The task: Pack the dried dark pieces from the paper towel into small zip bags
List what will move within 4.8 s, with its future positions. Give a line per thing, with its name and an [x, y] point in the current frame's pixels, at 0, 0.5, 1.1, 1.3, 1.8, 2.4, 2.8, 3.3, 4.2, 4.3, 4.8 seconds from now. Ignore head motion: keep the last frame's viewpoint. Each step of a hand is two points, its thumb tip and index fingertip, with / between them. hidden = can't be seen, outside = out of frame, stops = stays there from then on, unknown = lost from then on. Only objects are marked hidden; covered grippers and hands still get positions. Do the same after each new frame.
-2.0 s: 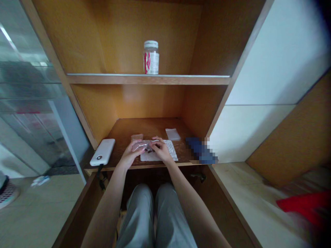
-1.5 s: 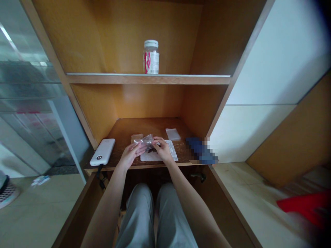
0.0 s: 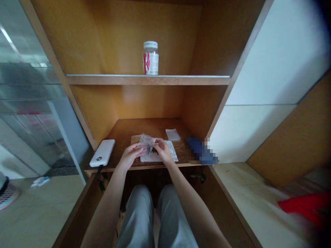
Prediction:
small clear zip bag: [147, 142] [147, 147] [146, 153] [146, 154] [147, 154] [149, 154] [148, 154] [148, 156] stops
right hand: [153, 144]/[152, 140] [151, 149]/[150, 152] [149, 148]/[148, 149] [149, 148]/[148, 149] [150, 146]/[149, 147] [151, 146]/[149, 146] [152, 144]/[149, 146] [149, 148]/[148, 148] stops

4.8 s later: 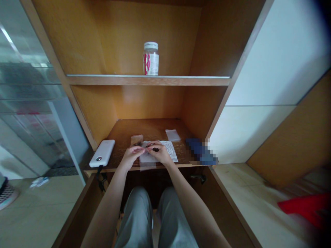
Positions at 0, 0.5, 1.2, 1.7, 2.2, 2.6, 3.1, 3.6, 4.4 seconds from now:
small clear zip bag: [148, 158] [147, 149] [154, 134] [172, 129] [171, 132] stops
left hand: [145, 151]/[146, 150] [140, 146]/[142, 145] [139, 146]/[141, 145] [139, 146]/[141, 145] [139, 145]/[141, 145] [139, 146]/[141, 145] [139, 145]/[141, 145] [139, 145]/[141, 145] [141, 146]/[142, 141]
right hand: [148, 150]/[147, 150] [153, 146]/[150, 151] [161, 140]/[161, 134] [173, 131]/[174, 127] [173, 135]/[175, 131] [167, 137]/[171, 129] stops

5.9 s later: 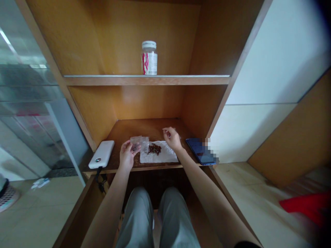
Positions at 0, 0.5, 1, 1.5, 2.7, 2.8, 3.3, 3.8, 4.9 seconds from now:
left hand: [132, 143]/[131, 142] [136, 145]/[131, 141] [139, 147]/[139, 146] [138, 147]/[139, 147] [140, 148]/[139, 149] [140, 148]/[139, 149] [137, 146]/[137, 146] [139, 149]/[139, 144] [140, 149]/[140, 141]
right hand: [164, 133]/[162, 131] [149, 145]/[148, 147] [145, 146]/[142, 147] [143, 148]/[140, 147] [147, 144]/[147, 142] [148, 143]/[148, 141] [147, 144]/[144, 144] [143, 138]/[143, 141] [163, 135]/[158, 135]

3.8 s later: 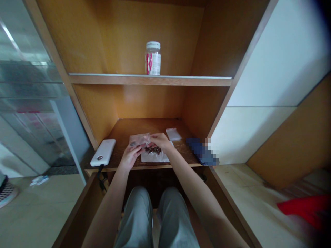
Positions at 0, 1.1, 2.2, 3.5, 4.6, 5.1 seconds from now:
small clear zip bag: [140, 141] [140, 144] [152, 142] [145, 144] [150, 150] [150, 144]
left hand: [140, 148]/[140, 143] [142, 148]/[142, 140] [158, 147]/[156, 139] [147, 149]/[145, 139] [148, 149]/[147, 144] [146, 148]/[145, 142]
right hand: [145, 137]/[145, 140] [164, 135]/[160, 134] [163, 136]/[156, 137] [154, 144]/[153, 145] [158, 140]/[156, 141] [155, 143]/[154, 145]

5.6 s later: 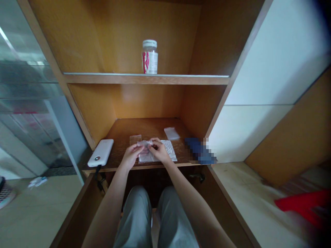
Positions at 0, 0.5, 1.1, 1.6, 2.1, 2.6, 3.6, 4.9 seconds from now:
small clear zip bag: [145, 147] [145, 154] [145, 154] [145, 156] [145, 157] [145, 157] [147, 153] [150, 143]
right hand: [149, 147]/[149, 148] [149, 146]/[148, 147] [149, 145]/[148, 146] [149, 146]/[149, 148] [148, 148]/[147, 148] [148, 149]/[147, 149] [151, 144]/[150, 146] [159, 139]/[157, 141]

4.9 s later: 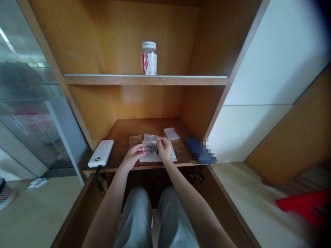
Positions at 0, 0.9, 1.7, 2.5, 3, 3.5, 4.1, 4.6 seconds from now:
small clear zip bag: [150, 143] [149, 137] [170, 130] [170, 132] stops
left hand: [148, 153]/[148, 145] [143, 148]/[142, 142] [141, 146]/[143, 145] [141, 146]/[143, 145] [143, 149]/[145, 152] [146, 150]/[148, 154] [138, 146]/[138, 141] [139, 146]/[141, 143]
right hand: [159, 139]/[156, 141] [154, 143]/[151, 140] [177, 132]/[173, 130] [176, 132]/[172, 130] [160, 139]/[158, 139] [160, 140]/[157, 139] [160, 141]/[158, 140] [162, 142]/[159, 140]

